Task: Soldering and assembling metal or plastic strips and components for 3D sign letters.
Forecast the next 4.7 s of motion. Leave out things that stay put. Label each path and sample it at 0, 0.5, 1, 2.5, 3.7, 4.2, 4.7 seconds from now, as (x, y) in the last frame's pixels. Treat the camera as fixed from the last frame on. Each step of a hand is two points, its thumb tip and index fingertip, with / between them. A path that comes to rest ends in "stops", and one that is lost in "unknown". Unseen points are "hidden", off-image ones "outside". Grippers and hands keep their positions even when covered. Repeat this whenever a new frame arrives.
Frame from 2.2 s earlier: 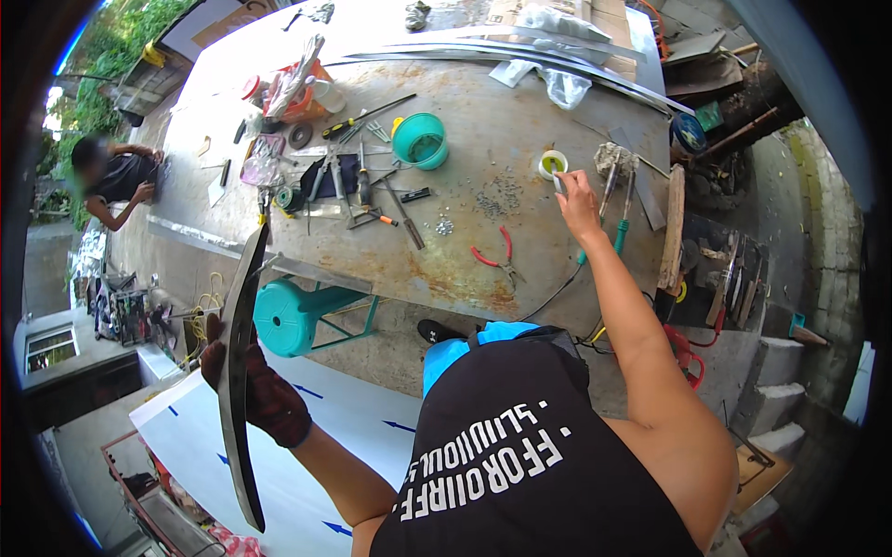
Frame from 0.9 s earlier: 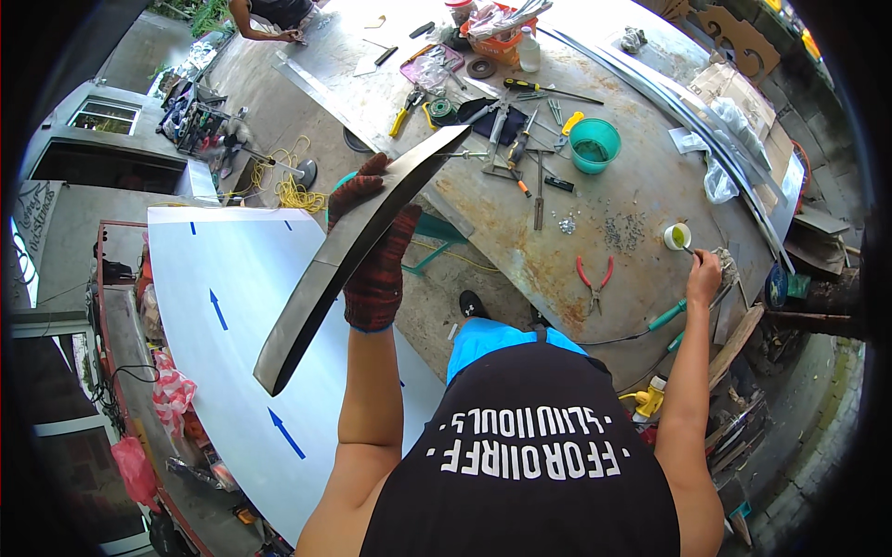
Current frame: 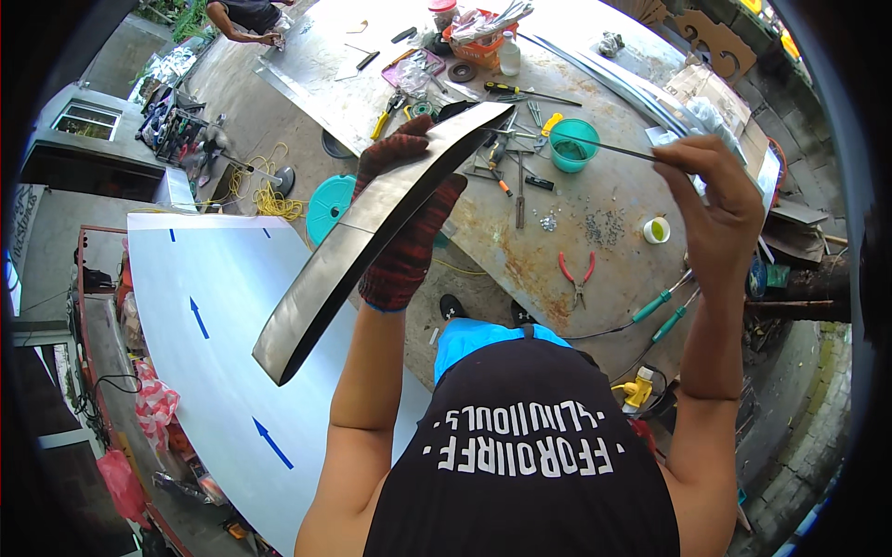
curved metal sign letter piece: (365, 226) (352, 235) (340, 234) (326, 237) (318, 240) stops
thin metal applicator strip: (613, 148) (549, 123) (538, 116) (520, 98) (505, 93) (500, 98) (499, 100)
left hand: (466, 182)/(424, 140) (469, 190)/(417, 136) (456, 179)/(402, 130) (441, 169)/(388, 120) (429, 161)/(372, 117) (424, 165)/(366, 117) (422, 167)/(364, 122)
right hand: (665, 169)/(665, 154) (595, 132)/(585, 113) (582, 124)/(568, 109) (558, 106)/(546, 93) (542, 100)/(532, 84) (540, 107)/(533, 91) (535, 109)/(531, 94)

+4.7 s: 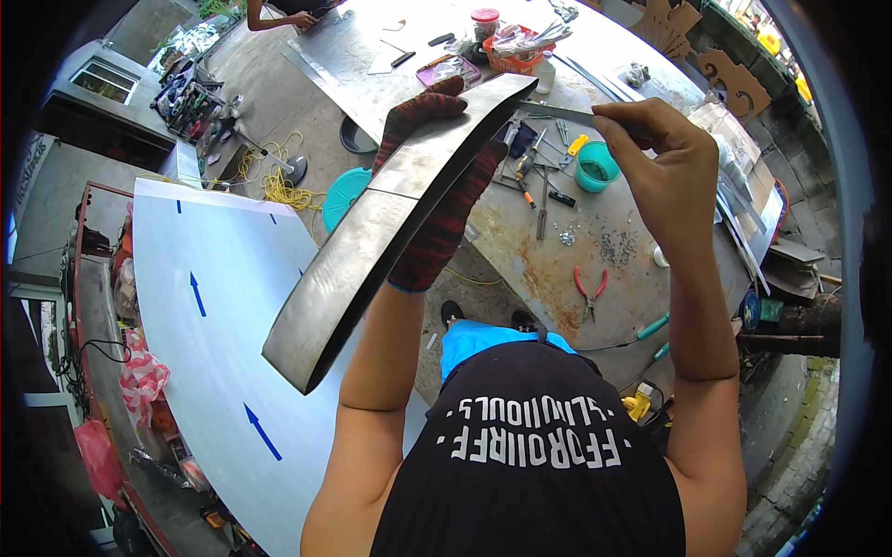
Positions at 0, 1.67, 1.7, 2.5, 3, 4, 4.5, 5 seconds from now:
curved metal sign letter piece: (387, 209) (388, 222) (388, 222) (382, 217) (396, 183) (438, 160) (411, 191) (370, 215)
thin metal applicator strip: (560, 113) (565, 116) (565, 116) (603, 132) (701, 262) (668, 266) stops
green-handled soldering iron: (662, 320) (662, 320) (662, 320) (662, 320) (662, 320) (667, 317) (675, 321) (701, 248)
left hand: (507, 158)/(461, 106) (507, 160)/(456, 107) (506, 160)/(455, 107) (497, 163)/(453, 112) (446, 169)/(416, 129) (462, 160)/(442, 127) (487, 183)/(451, 137) (443, 183)/(414, 152)

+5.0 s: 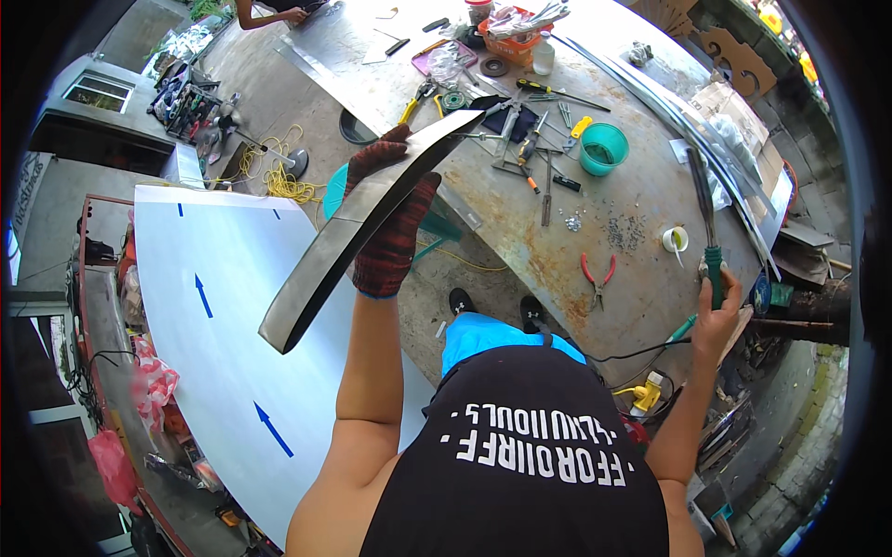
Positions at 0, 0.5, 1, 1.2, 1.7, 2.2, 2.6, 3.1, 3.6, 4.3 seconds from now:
curved metal sign letter piece: (360, 216) (344, 241) (344, 242) (344, 239) stops
green-handled soldering iron: (711, 237) (558, 196) (472, 180) (466, 176) (453, 170) (437, 177) (427, 179) stops
left hand: (435, 177)/(402, 147) (414, 198)/(378, 168) (410, 199)/(381, 163) (409, 198)/(379, 163) (395, 178)/(383, 150) (379, 183)/(376, 152) (387, 180)/(379, 152) (414, 189)/(384, 160) stops
right hand: (712, 282)/(725, 273) (670, 238)/(659, 194) (627, 203)/(599, 154) (622, 196)/(593, 147) (617, 186)/(584, 140) (617, 185)/(577, 144) (619, 180)/(574, 142) (620, 180)/(567, 146) (617, 178)/(568, 147) (619, 182)/(558, 144)

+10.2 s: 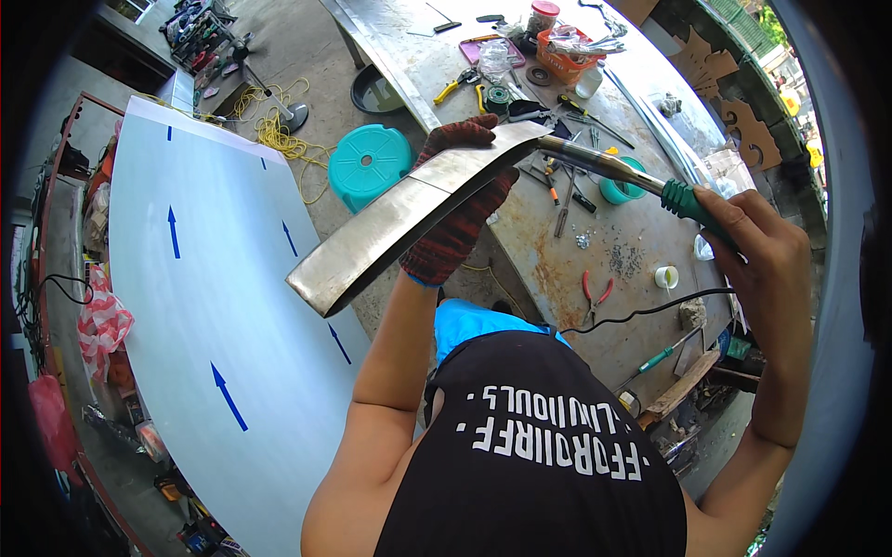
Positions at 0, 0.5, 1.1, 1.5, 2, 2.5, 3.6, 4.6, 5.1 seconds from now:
curved metal sign letter piece: (414, 199) (414, 199) (412, 198) (405, 199) (445, 213) (484, 209) (503, 209) (441, 234) (368, 308)
green-handled soldering iron: (648, 184) (644, 184) (647, 187) (702, 210) (732, 252) (703, 326) (664, 336) stops
left hand: (491, 175)/(473, 131) (487, 175)/(471, 132) (504, 176)/(480, 137) (477, 185)/(454, 154) (485, 219)/(465, 186) (511, 222)/(494, 188) (527, 218)/(511, 184) (491, 226)/(474, 196) (438, 279)/(407, 249)
right hand: (714, 236)/(702, 190) (710, 235)/(697, 192) (715, 238)/(703, 195) (752, 273)/(754, 230) (732, 298)/(741, 283) (696, 334)/(704, 333) (644, 342)/(654, 349) (660, 306)/(670, 299) (594, 276)/(595, 266)

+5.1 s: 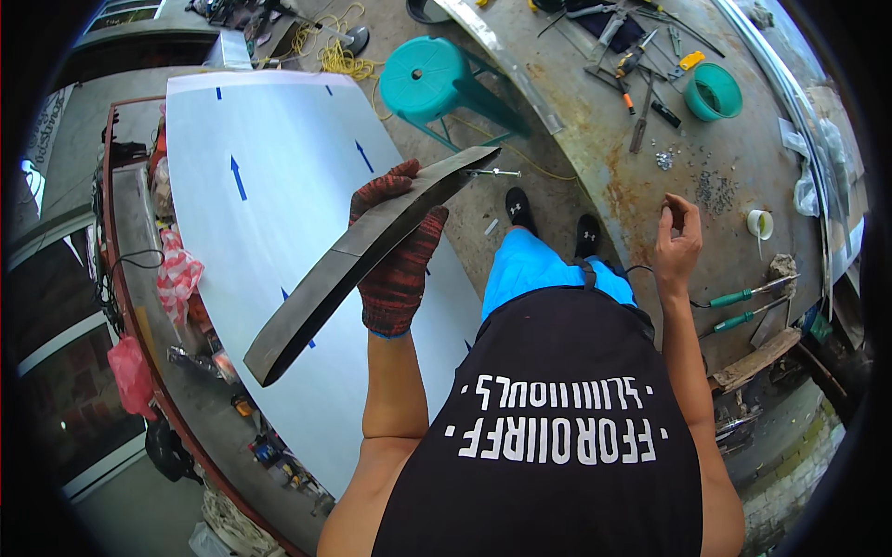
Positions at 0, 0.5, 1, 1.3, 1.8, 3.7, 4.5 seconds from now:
curved metal sign letter piece: (362, 248) (373, 291) (384, 286) (389, 280) (406, 282) (421, 283) (437, 290)
left hand: (444, 210)/(405, 180) (456, 260)/(417, 232) (462, 263)/(428, 236) (471, 255)/(435, 226) (484, 246)/(452, 210) (392, 313)/(378, 280) (486, 271)/(456, 251)
right hand: (667, 208)/(670, 196) (534, 247)/(528, 218) (531, 241)/(529, 227) (537, 234)/(533, 219) (546, 228)/(545, 213) (593, 230)/(589, 217) (550, 260)/(557, 243)

